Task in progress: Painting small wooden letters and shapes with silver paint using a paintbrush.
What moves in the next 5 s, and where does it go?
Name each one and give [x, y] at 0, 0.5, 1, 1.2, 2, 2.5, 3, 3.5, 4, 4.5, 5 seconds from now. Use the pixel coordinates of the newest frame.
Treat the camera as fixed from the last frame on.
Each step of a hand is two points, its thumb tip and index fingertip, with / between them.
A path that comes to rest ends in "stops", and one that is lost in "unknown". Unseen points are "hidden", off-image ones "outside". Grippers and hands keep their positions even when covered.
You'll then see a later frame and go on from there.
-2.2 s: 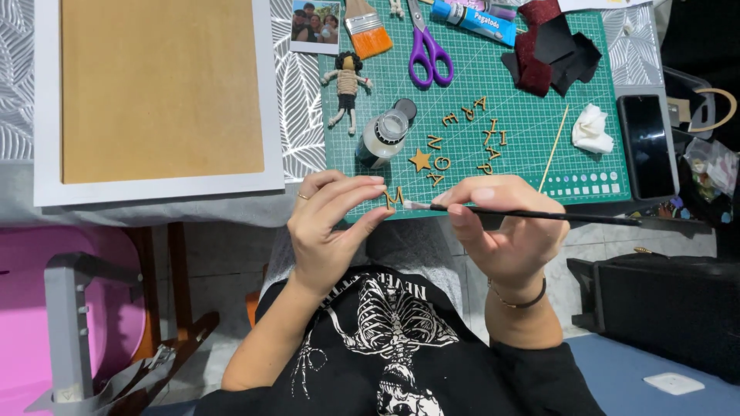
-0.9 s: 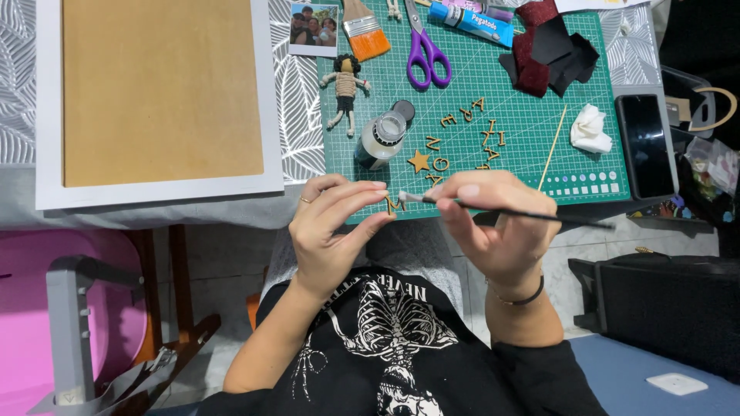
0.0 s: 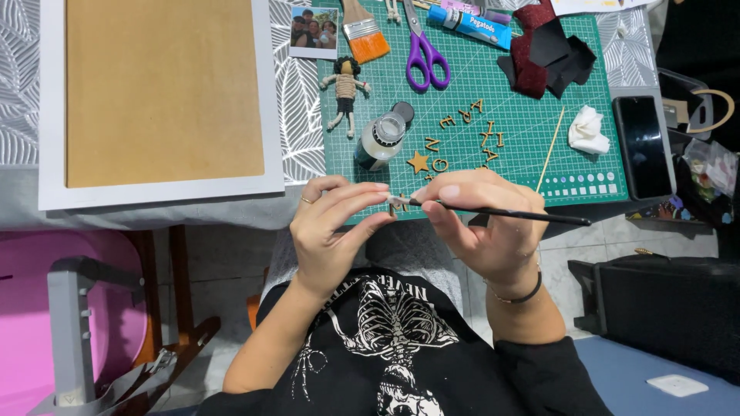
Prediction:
thin black paintbrush: [490, 211] [489, 233] [492, 234] [488, 219] [511, 212] [498, 222] [582, 148] [540, 106] [545, 110] [525, 114] [510, 189]
wooden letter M: [397, 206] [396, 208] [395, 210] [396, 212] [403, 216] [438, 229] [540, 132] [500, 107] stops
wooden letter I: [490, 127] [490, 127] [490, 127] [490, 127] [490, 127] [490, 127] [490, 127] [490, 127] [490, 127] [494, 127] [459, 205]
left hand: [392, 210]/[386, 194] [393, 213]/[387, 198] [394, 216]/[386, 199] [393, 215]/[386, 200] [403, 222]/[394, 205] [430, 236]/[423, 216] [436, 229]/[438, 191] [418, 243]/[419, 219] [413, 241]/[415, 219] [413, 238]/[413, 212] [448, 219]/[447, 192]
right hand: [422, 203]/[441, 196] [424, 220]/[441, 215] [428, 222]/[444, 218] [425, 209]/[442, 204] [460, 228]/[467, 205] [437, 232]/[444, 213] [539, 140]/[549, 129] [495, 114]/[509, 104] [501, 134]/[513, 116] [491, 129]/[500, 122] [457, 211]/[469, 188]

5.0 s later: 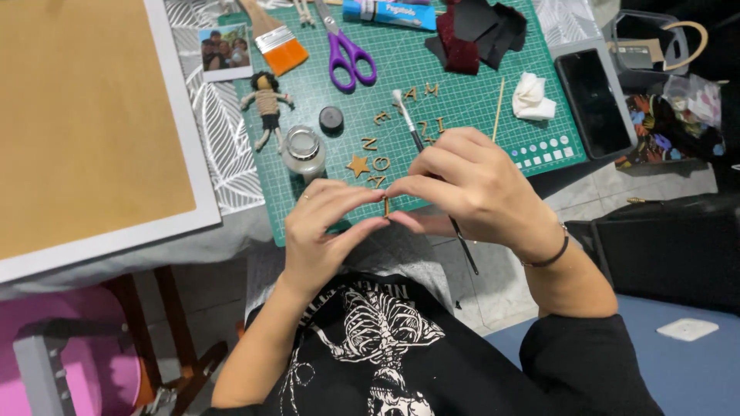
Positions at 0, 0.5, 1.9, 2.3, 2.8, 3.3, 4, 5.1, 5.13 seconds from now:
thin black paintbrush: [435, 181] [422, 194] [474, 210] [471, 212] [474, 249] [474, 250] [470, 240] [469, 209] [472, 212]
wooden letter I: [386, 207] [374, 216] [366, 226] [365, 225] [367, 224] [366, 225] stops
left hand: [386, 220]/[379, 194] [376, 225]/[367, 206] [370, 233]/[360, 216] stops
right hand: [386, 213]/[395, 188] [376, 225]/[379, 199] [409, 217]/[419, 199] [408, 215]/[418, 197] [402, 245]/[410, 232] [401, 244]/[407, 233] [403, 241]/[408, 229] [403, 213]/[411, 196] [402, 215]/[411, 199]

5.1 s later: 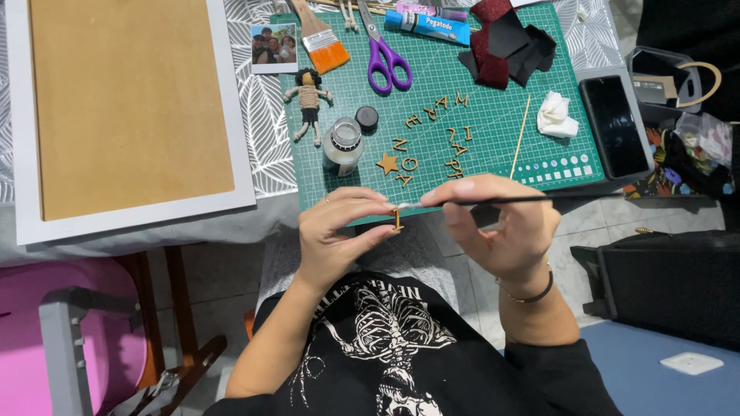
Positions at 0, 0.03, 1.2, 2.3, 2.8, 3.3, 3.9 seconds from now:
thin black paintbrush: [506, 201] [509, 204] [635, 257] [648, 249] [632, 247] [657, 243] [688, 272]
wooden letter I: [398, 218] [398, 220] [448, 229] [449, 220] stops
long wooden skewer: [515, 162] [515, 162] [608, 251] [613, 271] [613, 270] [635, 266] [617, 288]
left hand: [398, 227]/[391, 209] [398, 227]/[391, 209] [447, 236]/[442, 221] [448, 224]/[440, 211] stops
right hand: [443, 201]/[451, 187] [442, 203]/[450, 189] [681, 321]/[611, 284] [604, 269]/[574, 249] [647, 264]/[558, 256] [622, 266]/[684, 265] [648, 296]/[605, 280]

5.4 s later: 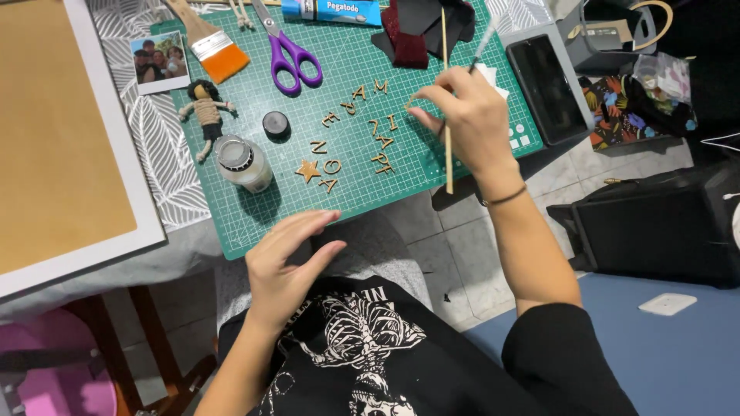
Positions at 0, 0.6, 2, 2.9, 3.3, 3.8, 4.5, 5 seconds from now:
thin black paintbrush: [466, 81] [449, 76] [429, 94] [408, 193] [434, 195] [478, 121] [324, 76] [255, 84]
wooden letter I: [392, 121] [392, 121] [391, 123] [335, 230] [334, 236] [300, 242] [241, 241] [236, 246]
long wooden skewer: [446, 102] [439, 87] [424, 111] [390, 210] [401, 187] [441, 130] [370, 158] [370, 158]
left hand: [344, 243]/[333, 217] [320, 245]/[314, 226] [360, 225]/[342, 207] [345, 240]/[336, 216] [341, 242]/[331, 226] [309, 249]/[295, 233] [252, 247]/[241, 232] [250, 251]/[238, 237]
right hand: [408, 105]/[424, 97] [407, 102]/[421, 90] [394, 124]/[402, 113] [337, 226]/[348, 212] [370, 212]/[364, 204] [455, 123]/[435, 120] [275, 111]/[285, 96] [227, 121]/[244, 108]

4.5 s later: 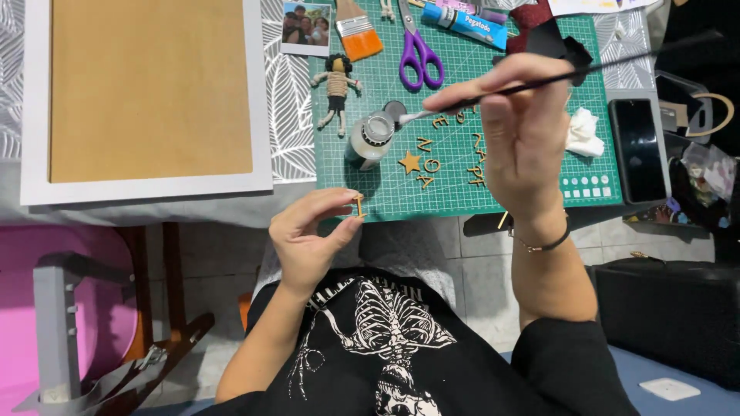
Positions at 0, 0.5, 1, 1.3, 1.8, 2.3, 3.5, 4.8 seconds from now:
thin black paintbrush: [555, 79] [459, 69] [422, 80] [416, 84] [425, 82] [461, 64] [517, 212] [468, 227]
wooden letter I: [360, 207] [359, 210] [355, 211] [354, 210] [354, 210] [358, 204] [378, 212] [378, 216]
left hand: [358, 216]/[353, 199] [356, 219]/[349, 203] [353, 220]/[346, 204] [353, 221]/[346, 205] [352, 220]/[346, 205] [355, 214]/[348, 198] [374, 223]/[369, 206] [377, 225]/[372, 208]
right hand: [497, 97]/[491, 87] [416, 95]/[435, 88] [390, 106]/[405, 98] [386, 110]/[397, 101] [393, 108]/[397, 92] [432, 83]/[454, 71] [446, 214]/[461, 198] [430, 225]/[432, 219]

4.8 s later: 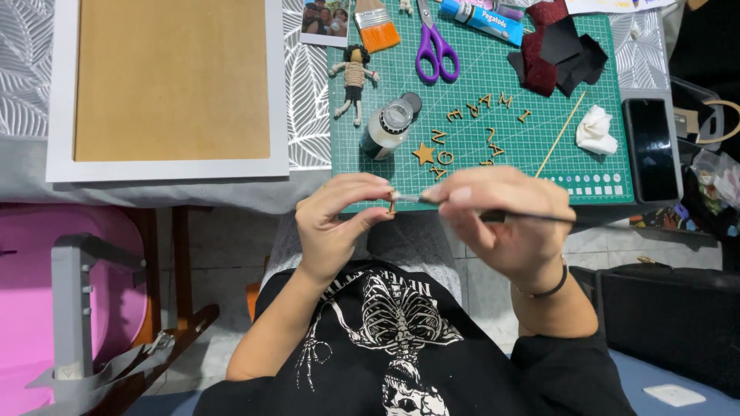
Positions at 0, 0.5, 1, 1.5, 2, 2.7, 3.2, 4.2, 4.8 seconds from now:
thin black paintbrush: [486, 209] [512, 225] [524, 213] [495, 210] [527, 190] [695, 194] [568, 216] [616, 293] [615, 268]
wooden letter I: [392, 203] [395, 200] [395, 201] [401, 203] [400, 205] [413, 202] [476, 213] [481, 217] [484, 219]
long wooden skewer: [548, 156] [548, 156] [548, 156] [548, 156] [548, 156] [548, 156] [560, 164] [645, 331] [659, 330]
left hand: [392, 210]/[387, 194] [395, 210]/[388, 192] [395, 209]/[387, 190] [400, 211]/[393, 194] [398, 212]/[392, 194] [410, 209]/[405, 193] [477, 222]/[473, 205] [477, 224]/[475, 209] [480, 222]/[482, 209]
right hand: [448, 207]/[450, 202] [448, 224]/[455, 210] [459, 211]/[468, 207] [458, 208]/[463, 205] [466, 192]/[476, 186] [686, 184]/[668, 173] [538, 207]/[528, 197] [590, 292]/[632, 307] [575, 287]/[592, 286]

